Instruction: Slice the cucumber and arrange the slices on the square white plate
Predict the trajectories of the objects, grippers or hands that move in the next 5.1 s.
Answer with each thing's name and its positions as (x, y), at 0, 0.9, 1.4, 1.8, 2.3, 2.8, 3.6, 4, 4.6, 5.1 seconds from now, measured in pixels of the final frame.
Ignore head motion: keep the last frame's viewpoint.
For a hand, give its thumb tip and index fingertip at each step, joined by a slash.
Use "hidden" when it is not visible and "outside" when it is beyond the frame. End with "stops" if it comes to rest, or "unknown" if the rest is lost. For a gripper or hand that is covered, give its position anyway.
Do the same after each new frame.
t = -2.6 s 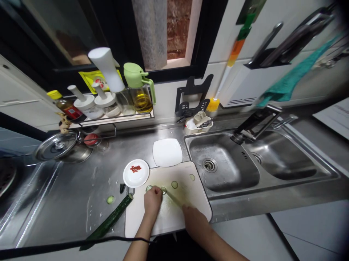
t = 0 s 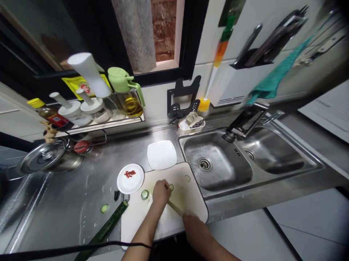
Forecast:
kitchen knife with black handle: (177, 209) (177, 208) (169, 209) (168, 208) (169, 213) (170, 216) (163, 224) (179, 194) (172, 183) (170, 175)
thin cucumber slice: (171, 187) (162, 194) (162, 194) (161, 194) (161, 194) (147, 192) stops
left hand: (167, 189)/(169, 188) (157, 195)/(160, 194) (156, 194)/(159, 195) (156, 193)/(159, 196) (158, 193)/(160, 195) (144, 193)/(146, 194) (141, 201)/(140, 194) stops
right hand: (192, 226)/(183, 219) (192, 222)/(183, 215) (187, 219)/(179, 212) (186, 217)/(178, 211) (188, 222)/(181, 215) (191, 225)/(182, 213) (195, 227)/(181, 209) (200, 209)/(193, 192) (194, 199)/(190, 188) (194, 198)/(189, 188)

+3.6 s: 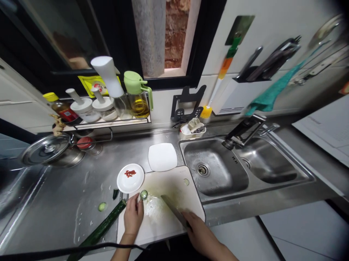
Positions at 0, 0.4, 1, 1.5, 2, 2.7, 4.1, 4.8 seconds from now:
kitchen knife with black handle: (177, 213) (192, 190) (185, 182) (184, 178) (183, 175) stops
square white plate: (162, 157) (162, 157) (162, 157) (162, 157) (163, 157) (169, 176) (170, 193) (170, 193)
right hand: (193, 230)/(180, 212) (199, 213)/(192, 196) (192, 203)/(189, 192) (193, 202)/(187, 192) (177, 158)/(177, 160) (182, 176)/(184, 177) (183, 189)/(186, 190) (186, 191)/(188, 191)

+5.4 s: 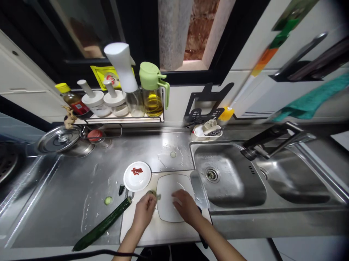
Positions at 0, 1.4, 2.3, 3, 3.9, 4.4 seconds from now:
thin cucumber slice: (158, 196) (174, 182) (173, 181) (173, 182) (173, 179) (173, 179)
left hand: (155, 198)/(156, 202) (172, 179)/(174, 179) (171, 179)/(173, 179) (170, 180)/(173, 178) (146, 197)/(147, 192) (148, 195)/(148, 194)
right hand: (176, 201)/(171, 197) (179, 185)/(177, 186) (178, 186)/(174, 186) (177, 193)/(172, 186) (179, 206)/(173, 202) (179, 207)/(173, 203)

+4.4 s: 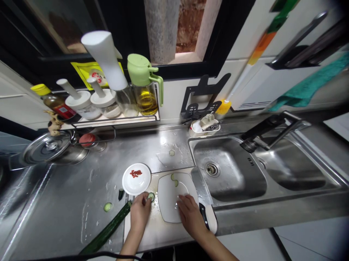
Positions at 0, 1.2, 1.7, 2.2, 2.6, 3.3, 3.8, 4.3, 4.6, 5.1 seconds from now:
thin cucumber slice: (151, 196) (168, 199) (175, 199) (175, 187) (175, 181) stops
left hand: (149, 197)/(149, 197) (166, 196)/(164, 201) (175, 194)/(174, 194) (173, 187)/(171, 187) (169, 183)/(171, 182) (171, 183)/(172, 181) (170, 182)/(173, 184) (151, 195)/(150, 190) (149, 199)/(149, 195) (149, 198)/(150, 199)
right hand: (182, 207)/(176, 203) (171, 198)/(170, 197) (177, 198)/(176, 198) (180, 183)/(178, 186) (178, 176)/(176, 179) (177, 176)/(177, 179) (178, 177)/(177, 179) (185, 181)/(182, 182) (185, 190)/(181, 191) (181, 193)/(178, 197)

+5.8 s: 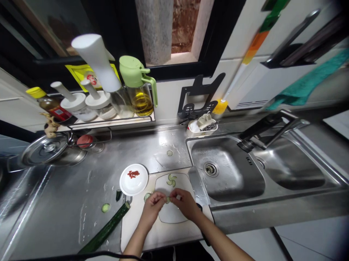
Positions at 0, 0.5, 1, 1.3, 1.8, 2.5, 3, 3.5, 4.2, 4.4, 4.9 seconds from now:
thin cucumber slice: (167, 199) (176, 202) (184, 197) (186, 194) stops
thin cucumber slice: (147, 196) (147, 196) (147, 196) (147, 196) (147, 196) (147, 196) (147, 196) (147, 196) (148, 198) (157, 199) (177, 206)
left hand: (167, 196)/(165, 199) (175, 199)/(175, 195) (179, 199)/(179, 198) (180, 196)/(182, 196) (181, 194)/(183, 195) (182, 194)/(184, 195) (182, 194)/(185, 195) (147, 198)/(143, 193) (147, 199)/(147, 200) (156, 200)/(156, 200) (176, 199)/(175, 205)
right hand: (171, 198)/(170, 199) (180, 202)/(178, 203) (190, 194)/(189, 196) (191, 190)/(190, 193) (189, 189)/(190, 191) (194, 202)/(189, 191) (193, 200)/(189, 190) (189, 202)/(185, 195) (186, 206)/(180, 202) (181, 206)/(176, 203) (181, 204)/(178, 207)

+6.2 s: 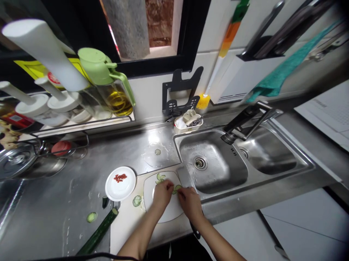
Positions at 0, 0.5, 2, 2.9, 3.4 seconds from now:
thin cucumber slice: (137, 201) (137, 201) (136, 199) (140, 201) (158, 206)
left hand: (171, 186)/(174, 186) (171, 186)/(174, 186) (135, 201)/(133, 195) (139, 201)/(138, 200) (157, 202)/(156, 206)
right hand: (181, 192)/(178, 194) (180, 191)/(178, 194) (178, 203)/(175, 204) (171, 206)/(167, 208) (161, 204)/(161, 207)

